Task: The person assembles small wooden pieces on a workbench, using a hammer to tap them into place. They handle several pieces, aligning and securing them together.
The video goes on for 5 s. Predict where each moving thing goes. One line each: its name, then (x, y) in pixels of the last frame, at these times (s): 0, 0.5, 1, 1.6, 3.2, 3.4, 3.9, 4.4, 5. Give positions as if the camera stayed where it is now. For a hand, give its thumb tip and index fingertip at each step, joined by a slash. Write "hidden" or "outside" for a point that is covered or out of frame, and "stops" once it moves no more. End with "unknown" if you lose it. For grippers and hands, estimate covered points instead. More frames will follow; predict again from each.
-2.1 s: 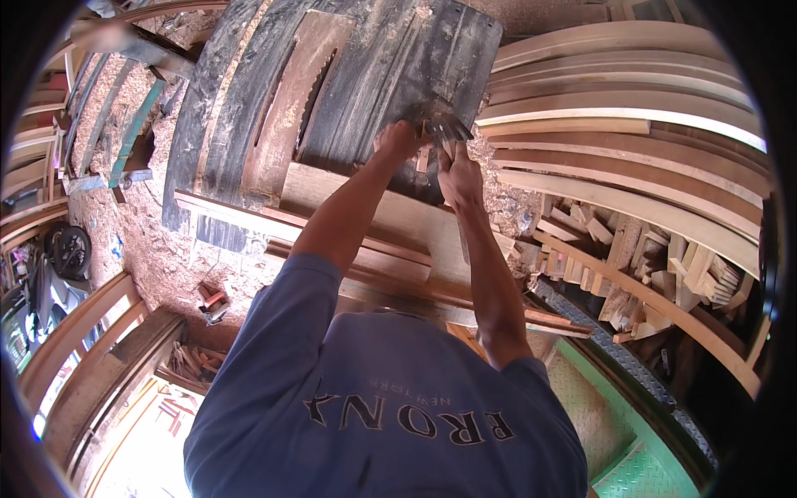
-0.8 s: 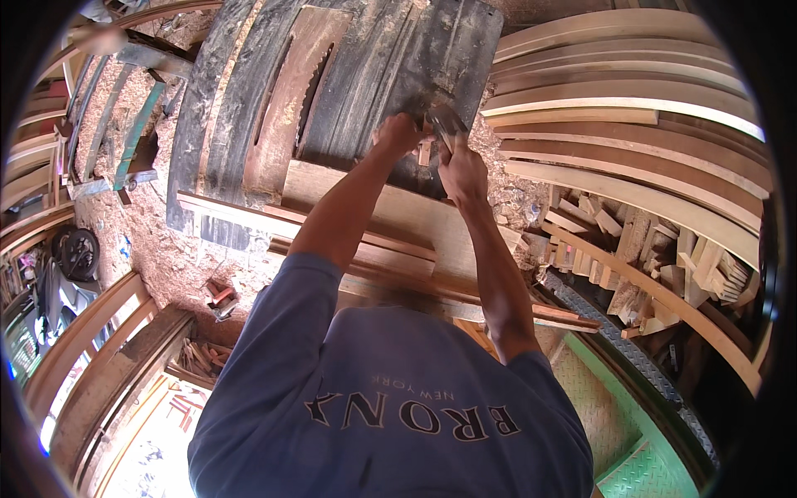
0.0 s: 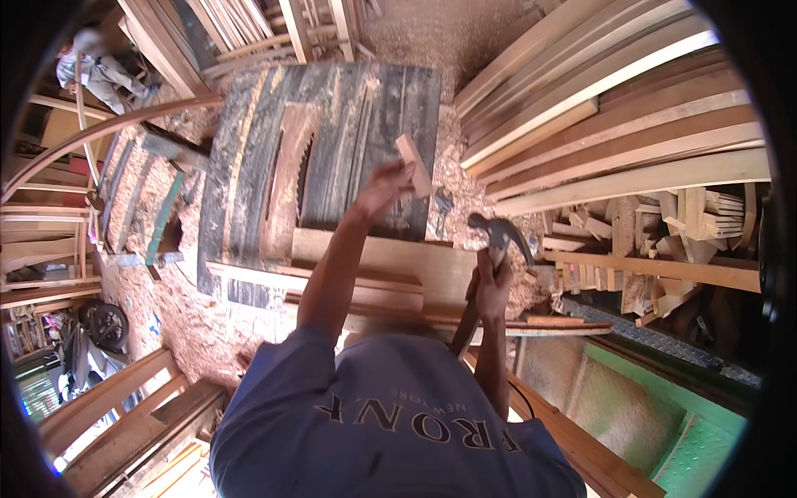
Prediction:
claw hammer with wooden handle: (488, 271) (489, 285) (478, 318) (497, 338) (389, 193) stops
small wooden block: (413, 166) (409, 194) (420, 217) (428, 258) hidden hidden (445, 258) (441, 279) (440, 277)
left hand: (413, 180)/(411, 172) (396, 213)/(428, 189) (412, 233)/(418, 221) (432, 267)/(422, 261) (332, 338)/(330, 326) (347, 334)/(349, 311) (358, 316)/(359, 288) (358, 318)/(359, 281) (346, 323)/(360, 279)
right hand: (479, 247)/(478, 255) (490, 261)/(489, 267) (479, 292)/(475, 298) (501, 313)/(499, 318) (378, 188)/(375, 173) (427, 212)/(433, 202) (434, 275)/(447, 272) (432, 296)/(443, 293) (437, 295)/(438, 293)

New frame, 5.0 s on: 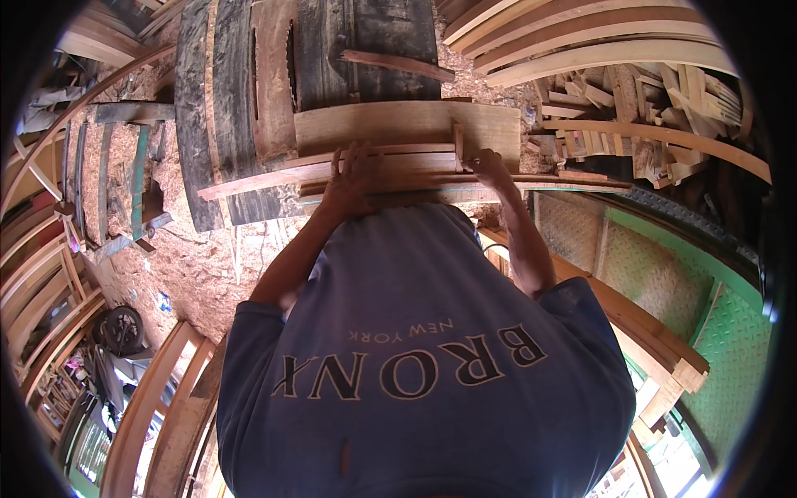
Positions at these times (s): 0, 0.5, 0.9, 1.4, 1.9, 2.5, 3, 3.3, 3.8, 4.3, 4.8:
claw hammer with wooden handle: (392, 63) (392, 63) (392, 63) (392, 63) (392, 63) (390, 61) (384, 14) (372, 9) (382, 10) stops
small wooden block: (460, 146) (457, 147) (461, 145) (475, 138) (474, 134) (468, 134) (468, 134) (468, 134) (462, 99) (461, 102) (455, 109)
long pale wooden strip: (324, 171) (326, 171) (326, 171) (327, 163) (322, 160) (325, 168) (322, 164) (317, 136) (315, 129) stops
wide wooden saw sled with fence: (408, 132) (408, 132) (408, 132) (408, 132) (408, 132) (408, 132) (402, 125) (391, 99) (399, 92) (401, 90) (407, 92)
left hand: (375, 209)/(381, 156) (375, 204)/(382, 155) (379, 170)/(383, 148) (387, 163)/(384, 149) (401, 184)/(390, 143) (393, 188)/(388, 154) (391, 186)/(383, 146) (390, 158)/(379, 119) (370, 143)/(361, 98) (283, 138)/(295, 112) (366, 147)/(368, 102)
right hand: (465, 161)/(464, 160) (459, 149)/(459, 154) (464, 156)/(463, 160) (469, 149)/(475, 141) (468, 145)/(484, 126) (408, 72)/(407, 56) (400, 21)/(399, 9) (395, 27)/(395, 10) (449, 94)/(448, 80) (456, 117)/(455, 104) (470, 115)/(469, 114)

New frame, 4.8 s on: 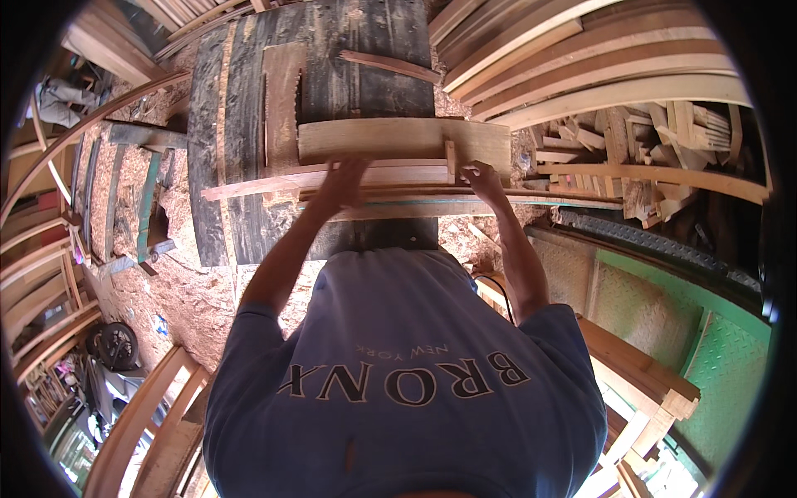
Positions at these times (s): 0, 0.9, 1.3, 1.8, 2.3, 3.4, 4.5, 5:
small wooden block: (451, 161) (436, 168) (440, 160) (457, 155) (484, 153) (432, 170) stops
left hand: (366, 200)/(369, 157) (424, 207)/(418, 159) (416, 204)/(416, 163) (427, 200)/(418, 160) (434, 205)/(424, 158) (425, 209)/(418, 160) (433, 207)/(424, 164) (432, 204)/(427, 161)
right hand: (464, 170)/(463, 168) (452, 177)/(451, 177) (448, 179)/(450, 177) (456, 176)/(456, 169) (476, 173)/(477, 173) (453, 165)/(451, 168) stops

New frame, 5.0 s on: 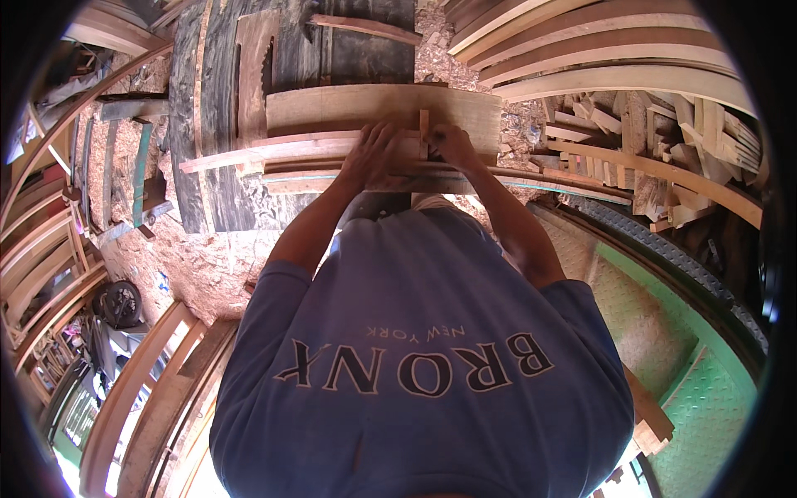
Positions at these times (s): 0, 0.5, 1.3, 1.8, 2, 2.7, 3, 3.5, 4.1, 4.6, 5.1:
left hand: (404, 178)/(400, 131) (410, 181)/(407, 128) (409, 178)/(407, 131) (410, 179)/(408, 130) (411, 179)/(408, 130) (409, 176)/(407, 131) (409, 179)/(407, 131) (408, 170)/(408, 130) (421, 187)/(420, 133) (426, 196)/(424, 135) (427, 194)/(423, 138)
right hand: (429, 138)/(429, 141) (428, 136)/(430, 106) (426, 134)/(426, 114) (426, 143)/(428, 110) (425, 144)/(428, 110) (425, 143)/(428, 108) (427, 143)/(428, 109) (424, 143)/(428, 109) (426, 140)/(425, 111) (426, 141)/(420, 112) (369, 39)/(372, 24)

